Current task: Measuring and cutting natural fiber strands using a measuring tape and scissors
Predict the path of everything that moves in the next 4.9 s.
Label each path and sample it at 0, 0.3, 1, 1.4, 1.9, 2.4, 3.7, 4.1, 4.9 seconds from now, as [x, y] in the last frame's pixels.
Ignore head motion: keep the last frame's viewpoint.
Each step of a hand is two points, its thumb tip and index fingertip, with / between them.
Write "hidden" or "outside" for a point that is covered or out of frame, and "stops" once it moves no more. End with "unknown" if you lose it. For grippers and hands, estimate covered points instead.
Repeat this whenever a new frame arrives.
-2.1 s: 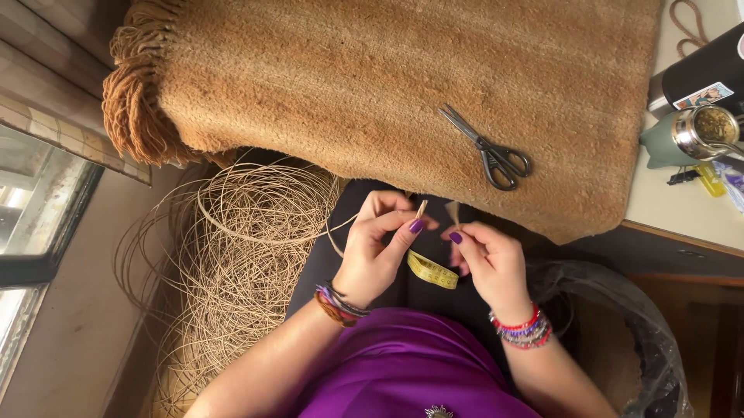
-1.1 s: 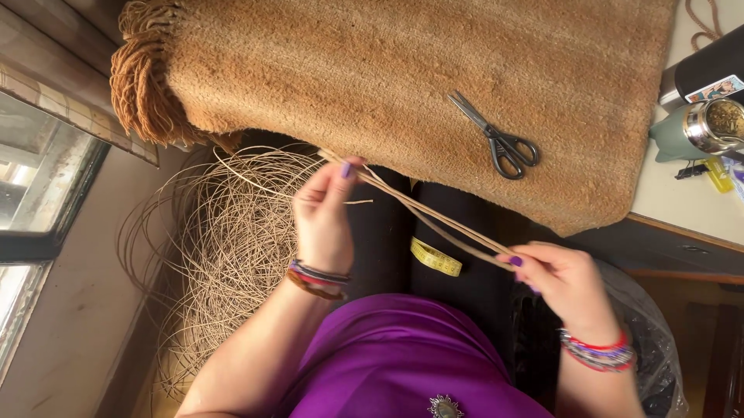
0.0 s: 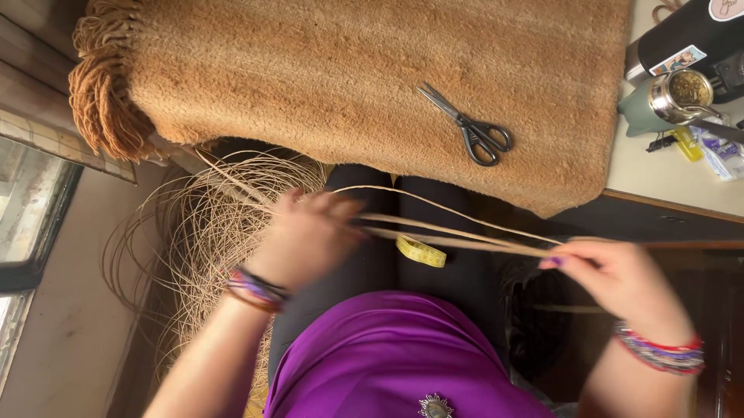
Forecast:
bunch of long tan fiber strands: [430, 232] [465, 259] [467, 261] [436, 228] [446, 223] [464, 259] [448, 253] [418, 226] [429, 240]
left hand: [364, 237]/[359, 204] [449, 267]/[452, 266] [471, 265]/[465, 252] [367, 237]/[371, 199] [350, 227]/[361, 221] [449, 266]/[445, 265] [448, 263]/[452, 240] [356, 229]/[362, 215] [415, 271]/[420, 210]
right hand: [558, 259]/[542, 266] [494, 263]/[484, 263] [489, 258]/[480, 259] [552, 258]/[536, 261] [565, 250]/[555, 249] [483, 261]/[474, 265] [453, 252]/[445, 252] [497, 243]/[489, 242] [456, 248]/[448, 249]

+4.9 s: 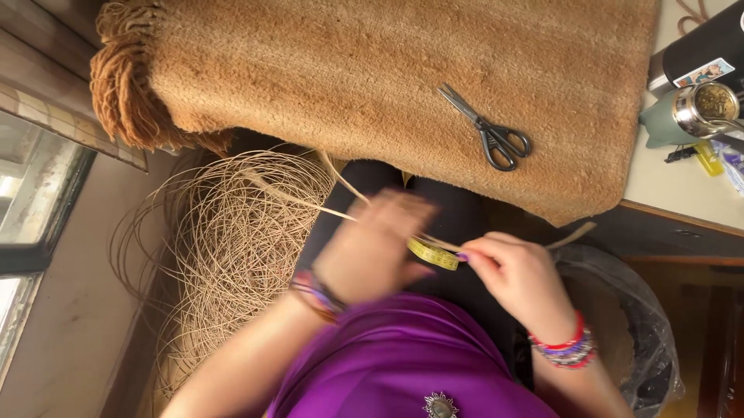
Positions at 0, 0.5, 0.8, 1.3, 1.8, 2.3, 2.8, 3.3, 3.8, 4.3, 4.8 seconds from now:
black-handled scissors: [486, 128] [486, 128] [486, 128] [481, 129] [465, 248] [451, 247] [454, 237] [484, 127] [485, 134] stops
bunch of long tan fiber strands: [439, 244] [438, 240] [460, 249] [421, 219] [388, 197] [427, 232] [428, 231] [427, 211] [438, 190] [447, 194] [413, 187]
left hand: [424, 274]/[432, 213] [385, 241]/[379, 246] [466, 263]/[474, 216] [412, 224]/[409, 245] [380, 201]/[385, 228] [422, 236]/[418, 265] [426, 239]/[424, 268] [425, 221]/[430, 245] [433, 179]/[454, 179] [450, 188]/[469, 194] [332, 132]/[355, 129]
right hand: [466, 253]/[458, 253] [502, 247]/[492, 249] [468, 245]/[462, 249] [502, 164]/[503, 126] [480, 289]/[464, 262] [440, 290]/[438, 268] [451, 275]/[456, 285] [506, 153]/[502, 135] [444, 219]/[436, 253] [449, 217]/[450, 202] [488, 233]/[482, 258]

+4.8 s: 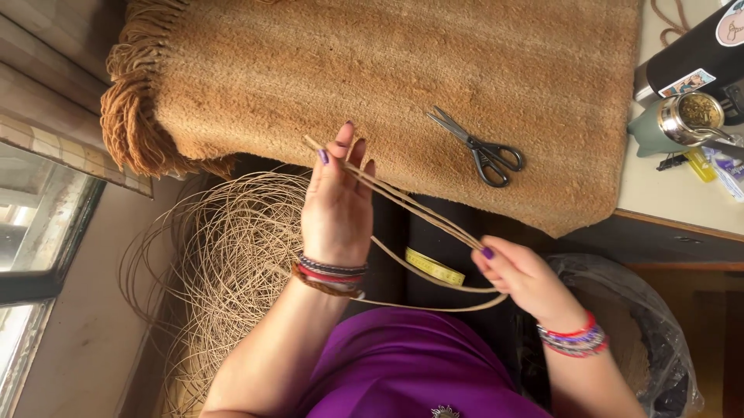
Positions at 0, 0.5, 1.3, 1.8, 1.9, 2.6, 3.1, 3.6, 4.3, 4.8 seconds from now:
bunch of long tan fiber strands: [407, 203] [467, 264] [480, 281] [454, 217] [453, 254] [453, 236] [466, 238] [481, 256] [476, 250] [458, 254]
left hand: [325, 154]/[347, 150] [470, 271]/[469, 242] [492, 291]/[469, 274] [343, 217]/[343, 210] [405, 252]/[401, 203] [363, 238]/[365, 217] [353, 240]/[359, 236] [451, 268]/[458, 259] [444, 261]/[465, 241] [437, 272]/[442, 217]
right hand: [484, 245]/[480, 270] [480, 264]/[491, 278] [489, 281]/[505, 291] [585, 272]/[591, 287] [538, 277]/[535, 278] [566, 268]/[568, 279] [585, 268]/[588, 286] [520, 265]/[519, 271] [517, 255]/[502, 247] [512, 264]/[497, 258]

